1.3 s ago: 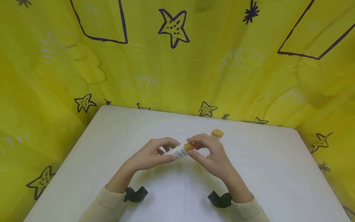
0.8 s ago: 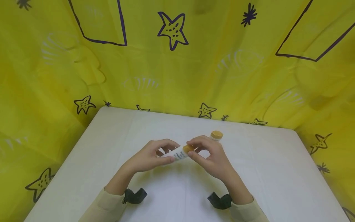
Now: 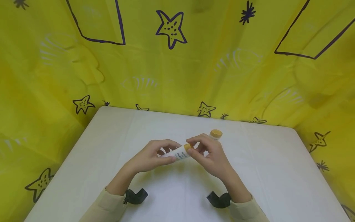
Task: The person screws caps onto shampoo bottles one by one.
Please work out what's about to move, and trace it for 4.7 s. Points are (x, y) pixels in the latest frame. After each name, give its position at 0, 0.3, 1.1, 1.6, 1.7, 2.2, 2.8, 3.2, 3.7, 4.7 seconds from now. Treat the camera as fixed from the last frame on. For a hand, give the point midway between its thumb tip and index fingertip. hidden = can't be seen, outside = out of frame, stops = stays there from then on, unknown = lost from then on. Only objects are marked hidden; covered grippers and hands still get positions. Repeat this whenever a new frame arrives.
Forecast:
small white shampoo bottle: (175, 154) (172, 153) (170, 156) (171, 157) (171, 157) (172, 155) (171, 154) (172, 153) (175, 153) (171, 144)
yellow bottle cap: (188, 147) (187, 146) (187, 149) (188, 153) (188, 153) (187, 152) (187, 150) (187, 148) (189, 148) (178, 136)
left hand: (181, 155) (178, 152) (178, 153) (179, 157) (179, 157) (178, 156) (179, 155) (180, 154) (183, 153) (176, 143)
right hand: (191, 148) (190, 149) (189, 154) (189, 156) (189, 156) (189, 157) (188, 154) (188, 150) (189, 148) (187, 142)

